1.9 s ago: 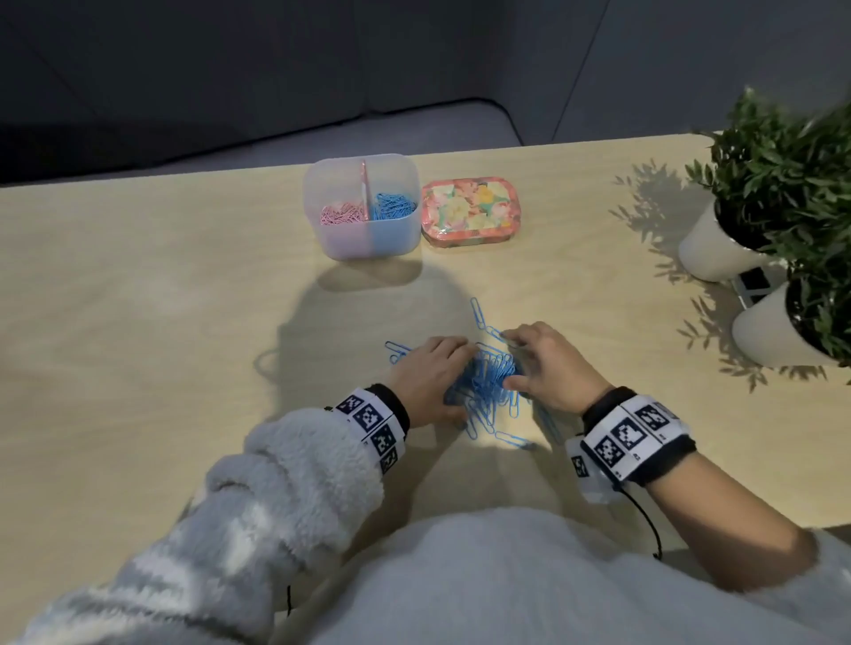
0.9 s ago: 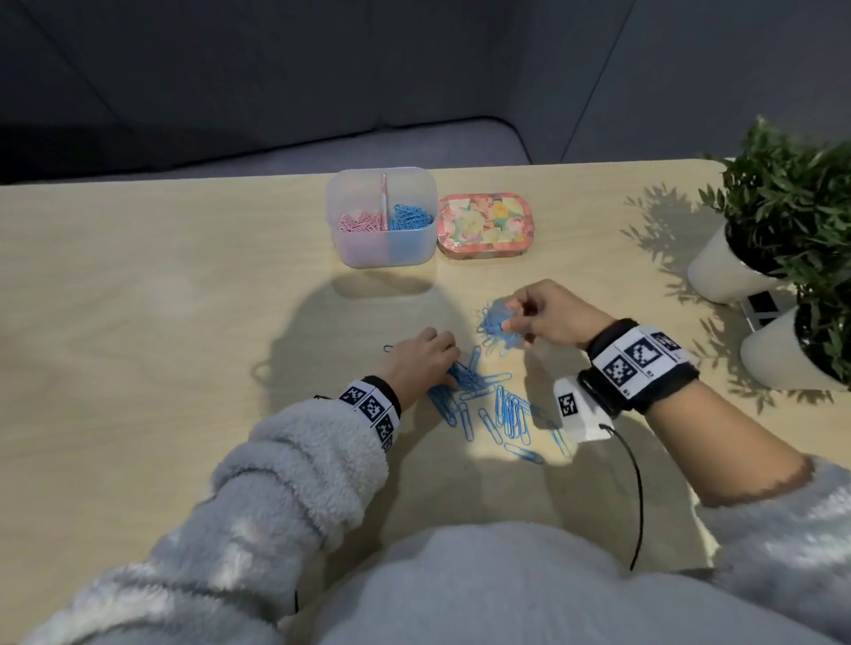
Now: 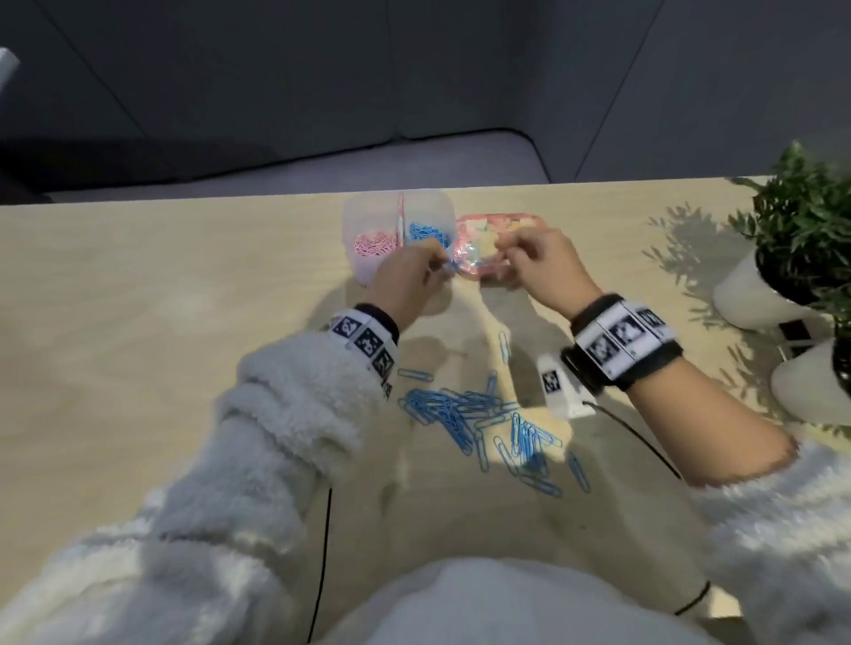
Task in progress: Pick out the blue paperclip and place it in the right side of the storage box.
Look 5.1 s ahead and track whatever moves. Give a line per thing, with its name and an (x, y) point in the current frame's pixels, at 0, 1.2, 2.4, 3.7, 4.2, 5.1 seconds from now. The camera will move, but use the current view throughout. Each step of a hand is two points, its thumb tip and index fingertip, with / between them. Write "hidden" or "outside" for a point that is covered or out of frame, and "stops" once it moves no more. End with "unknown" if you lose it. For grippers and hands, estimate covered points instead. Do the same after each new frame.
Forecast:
bunch of blue paperclips: hidden (493, 418) (466, 244) hidden hidden hidden
small bunch of blue paperclips: hidden hidden hidden hidden (456, 397) (474, 371)
left hand: (448, 268)/(443, 266) (476, 465)/(493, 371) (435, 395)/(447, 389) (430, 332)/(422, 318) (421, 427)/(418, 369) (415, 398)/(414, 390)
right hand: (514, 249)/(496, 251) (502, 395)/(516, 368) (474, 265)/(476, 257) (538, 463)/(561, 434) (466, 409)/(482, 365) (479, 379)/(471, 378)

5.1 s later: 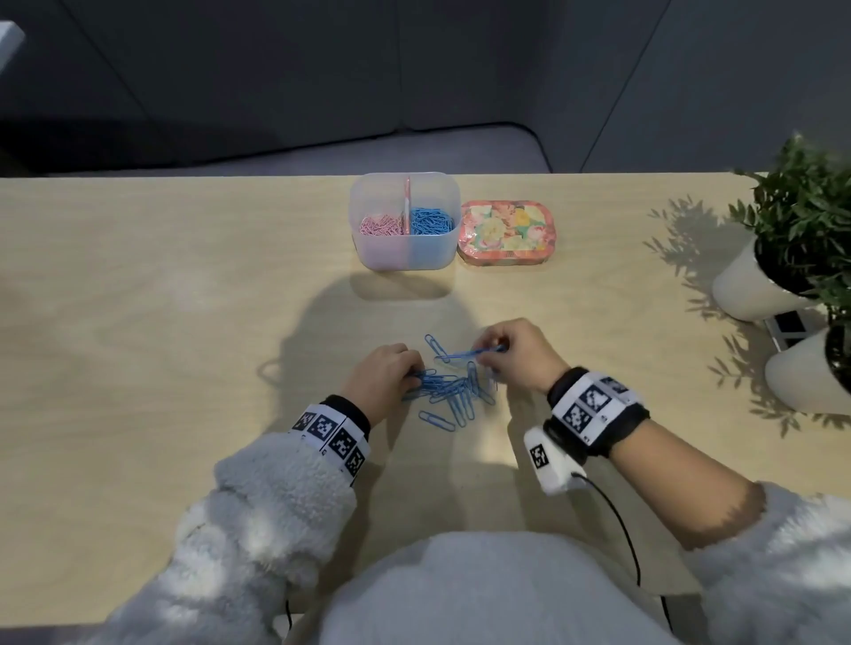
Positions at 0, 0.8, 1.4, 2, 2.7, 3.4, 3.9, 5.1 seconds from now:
small bunch of blue paperclips: (420, 383) (441, 215) hidden hidden hidden hidden hidden hidden
small bunch of blue paperclips: hidden (443, 388) (443, 388) (447, 402) (469, 314) hidden hidden hidden
blue paperclip: hidden hidden hidden hidden hidden (403, 406) (403, 406) (436, 376)
left hand: (417, 377)/(417, 369) (438, 205)/(430, 200) (447, 365)/(439, 323) (432, 411)/(434, 393) (424, 391)/(428, 387) (420, 236)/(423, 233) (444, 272)/(433, 280) (428, 379)/(424, 372)
right hand: (481, 360)/(473, 358) (476, 199)/(461, 196) (465, 391)/(494, 375) (463, 403)/(452, 393) (479, 322)/(476, 320) (462, 195)/(454, 203) (484, 379)/(489, 374) (463, 359)/(462, 353)

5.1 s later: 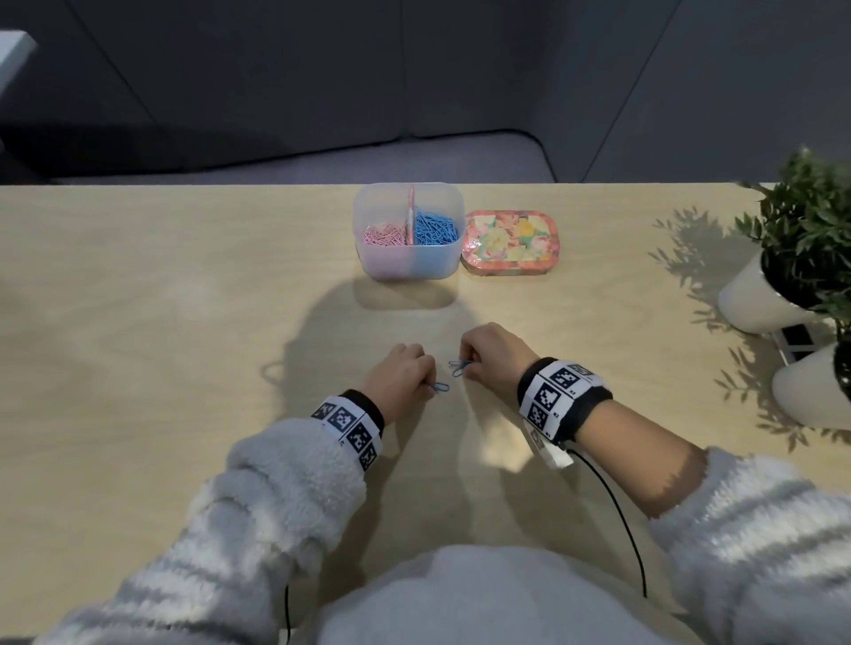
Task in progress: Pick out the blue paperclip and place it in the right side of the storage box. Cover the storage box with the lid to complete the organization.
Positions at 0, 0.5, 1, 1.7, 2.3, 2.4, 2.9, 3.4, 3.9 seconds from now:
floral lid: (511, 241) (511, 241) (511, 241) (505, 236) (443, 200) (427, 209) (404, 210) (413, 208) (413, 206)
translucent divided storage box: (410, 231) (410, 231) (410, 231) (408, 230) (408, 260) (414, 261) (421, 274) (428, 276) (428, 274)
few blue paperclips: (460, 367) (464, 265) hidden hidden hidden hidden hidden hidden hidden
left hand: (430, 389)/(426, 382) (429, 378)/(431, 374) (428, 295)/(432, 291) (353, 229)/(338, 192) (368, 245)/(357, 221) (358, 234)/(352, 220) (378, 213)/(374, 205) (376, 205)/(383, 203) (378, 212)/(385, 201)
right hand: (466, 370)/(465, 364) (461, 279)/(472, 274) (464, 191)/(460, 204) (524, 248)/(562, 237) (511, 180)/(506, 165) (492, 193)/(482, 188) (448, 218)/(476, 193) (473, 215)/(479, 194) (476, 209)/(475, 190)

